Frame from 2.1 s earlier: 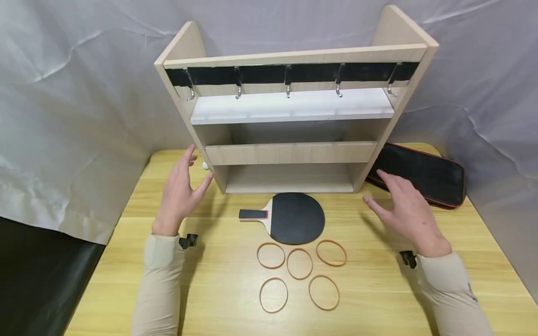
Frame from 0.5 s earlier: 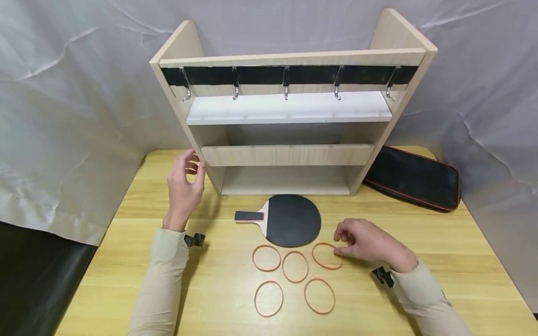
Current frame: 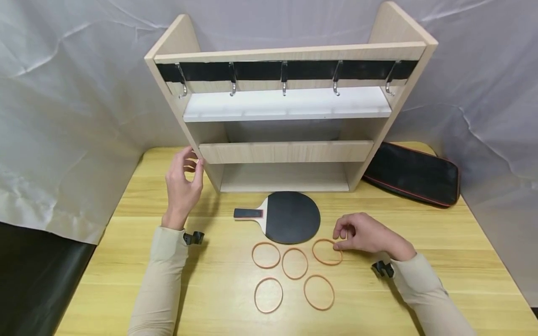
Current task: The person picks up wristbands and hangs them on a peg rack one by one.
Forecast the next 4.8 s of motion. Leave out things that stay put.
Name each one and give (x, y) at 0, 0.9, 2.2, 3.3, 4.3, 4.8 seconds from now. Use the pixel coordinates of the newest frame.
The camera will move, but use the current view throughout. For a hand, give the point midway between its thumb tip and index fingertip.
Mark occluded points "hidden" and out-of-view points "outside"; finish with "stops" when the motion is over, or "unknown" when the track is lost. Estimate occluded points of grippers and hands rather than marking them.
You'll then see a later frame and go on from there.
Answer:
orange wristband: (327, 252) (331, 247) (350, 190) (399, 107) (384, 116) (381, 109)
right hand: (336, 243) (337, 236) (369, 188) (421, 111) (388, 135) (391, 140)

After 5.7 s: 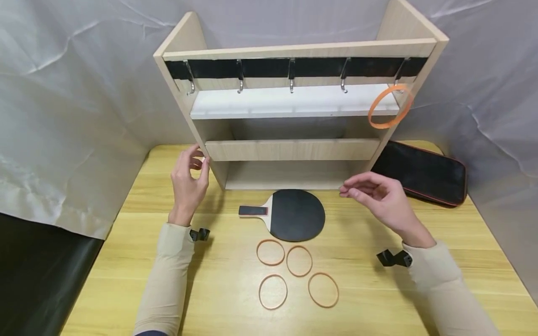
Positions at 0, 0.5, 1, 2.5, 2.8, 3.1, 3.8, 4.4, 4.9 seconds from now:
orange wristband: (299, 261) (299, 261) (299, 261) (299, 261) (299, 261) (300, 263) (306, 261) (303, 246) (304, 229)
right hand: (350, 190) (327, 218) (315, 236) (306, 252) (306, 253) (306, 251) (308, 247) (314, 241) (319, 229)

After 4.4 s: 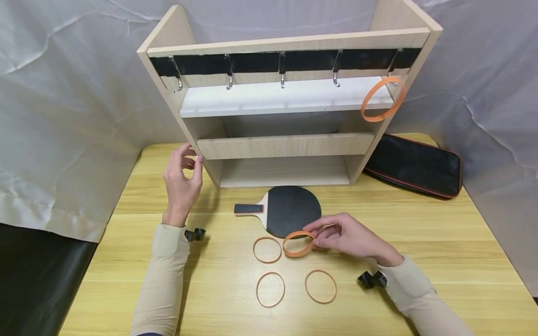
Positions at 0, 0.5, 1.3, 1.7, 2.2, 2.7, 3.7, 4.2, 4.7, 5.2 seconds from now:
orange wristband: (298, 244) (300, 226) (316, 185) (329, 158) (341, 122) (353, 90) (342, 106) (336, 107) (331, 99) (331, 99)
right hand: (310, 238) (315, 225) (333, 189) (346, 165) (360, 131) (372, 103) (351, 125) (339, 129) (332, 132) (326, 150)

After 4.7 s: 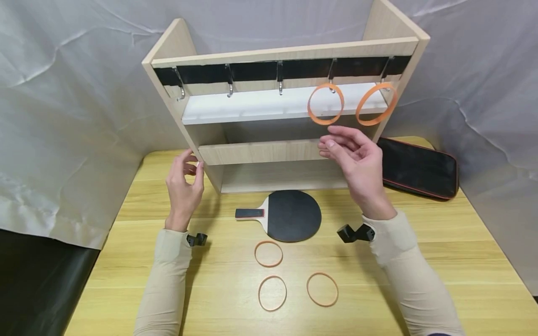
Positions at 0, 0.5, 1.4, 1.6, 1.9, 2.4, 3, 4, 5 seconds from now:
right hand: (329, 137) (324, 153) (315, 195) (312, 205) (311, 216) (312, 231) (312, 257) (316, 271) (316, 273)

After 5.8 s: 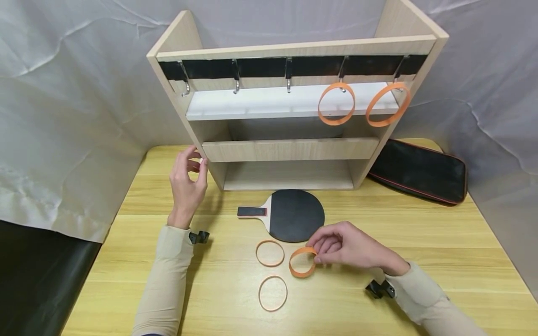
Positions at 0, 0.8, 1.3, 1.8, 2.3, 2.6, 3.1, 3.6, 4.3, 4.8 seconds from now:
orange wristband: (303, 262) (299, 233) (288, 227) (280, 208) (282, 179) (287, 159) (298, 128) (302, 101) (302, 104) (297, 111)
right hand: (313, 255) (313, 228) (303, 223) (296, 206) (301, 183) (307, 167) (318, 136) (321, 113) (317, 120) (308, 133)

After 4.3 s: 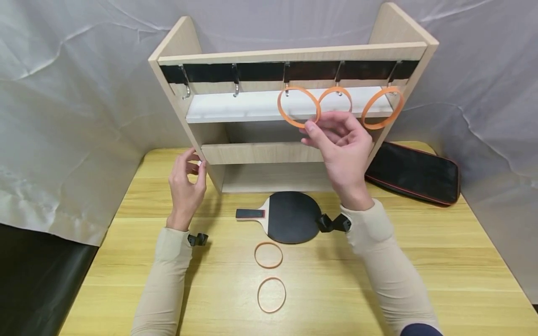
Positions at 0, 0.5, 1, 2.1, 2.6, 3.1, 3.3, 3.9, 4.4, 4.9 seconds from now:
orange wristband: (299, 107) (294, 114) (289, 115) (287, 108) stops
right hand: (314, 122) (305, 135) (295, 138) (287, 167) (279, 191) (273, 220) (275, 228) (280, 250) (282, 256) (281, 258)

